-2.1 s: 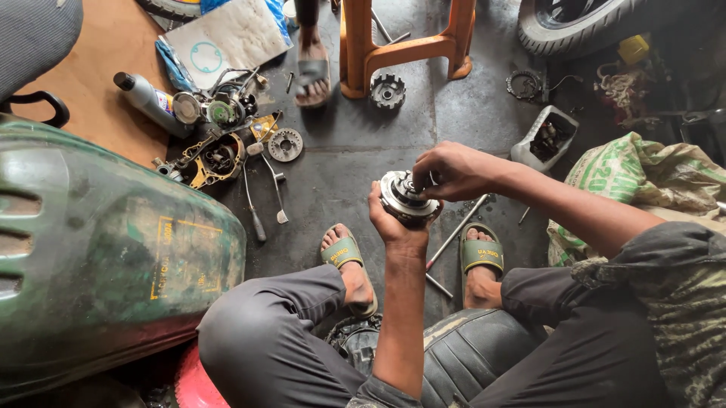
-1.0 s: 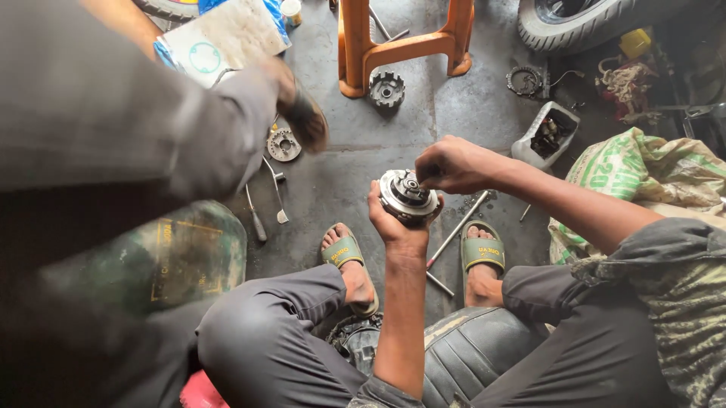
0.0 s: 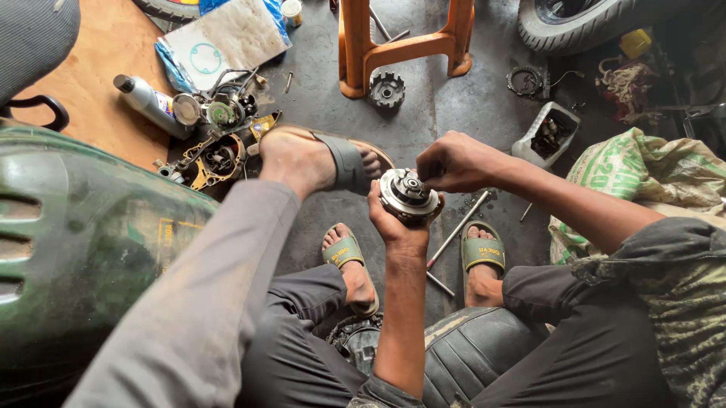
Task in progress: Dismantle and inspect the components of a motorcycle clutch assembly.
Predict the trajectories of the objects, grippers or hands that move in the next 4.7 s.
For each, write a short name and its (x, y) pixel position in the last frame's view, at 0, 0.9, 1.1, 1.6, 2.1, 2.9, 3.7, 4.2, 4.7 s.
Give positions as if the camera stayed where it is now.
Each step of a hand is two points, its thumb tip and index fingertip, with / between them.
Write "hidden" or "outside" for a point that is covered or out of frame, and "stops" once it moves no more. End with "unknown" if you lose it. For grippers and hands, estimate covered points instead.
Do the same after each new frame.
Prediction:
right hand: (428, 185)/(427, 181) (418, 175)/(421, 167) (425, 176)/(423, 172) (431, 169)/(425, 168) (425, 176)/(419, 172) (415, 177)/(415, 168) (420, 176)/(413, 171) (412, 183)/(415, 172) (412, 184)/(411, 174)

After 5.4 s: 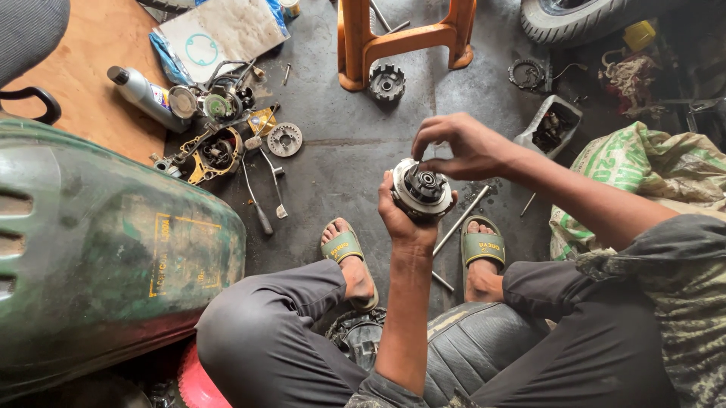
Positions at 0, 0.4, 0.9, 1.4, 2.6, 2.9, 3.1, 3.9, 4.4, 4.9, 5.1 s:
small metal bolt: (415, 168) (424, 170) (428, 182) (433, 175) (426, 125) hidden hidden hidden hidden hidden hidden
small metal bolt: hidden hidden hidden hidden (423, 164) (423, 164) (425, 166) (438, 153) (426, 142) (434, 130) (441, 127)
right hand: (421, 172)/(418, 161) (442, 172)/(436, 162) (445, 185)/(438, 172) (450, 177)/(448, 166) (439, 117)/(441, 118) (443, 146)/(428, 128) (429, 169)/(434, 164) (435, 146)/(436, 147) (445, 139)/(431, 129) (451, 117)/(440, 117) (458, 107)/(448, 112)

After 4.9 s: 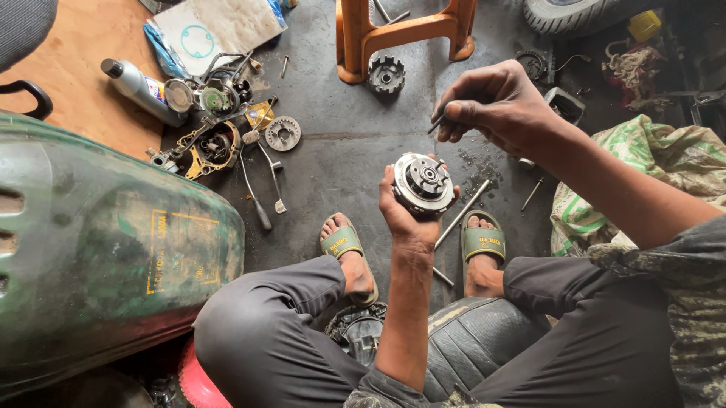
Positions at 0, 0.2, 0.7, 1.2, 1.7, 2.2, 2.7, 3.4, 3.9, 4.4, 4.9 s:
small metal bolt: (439, 164) (439, 164) (438, 165) (439, 164) (439, 165) (440, 165) (441, 162) (435, 130) (445, 127) (445, 128) (435, 130)
right hand: (453, 111)/(442, 111) (461, 101)/(450, 106) (462, 97)/(451, 107) (455, 105)/(451, 108) (452, 115)/(439, 111) (432, 124)/(438, 145) (437, 155)/(454, 153) (449, 136)/(447, 127) (448, 150)/(453, 128) (448, 155)/(460, 130) (448, 137)/(451, 126)

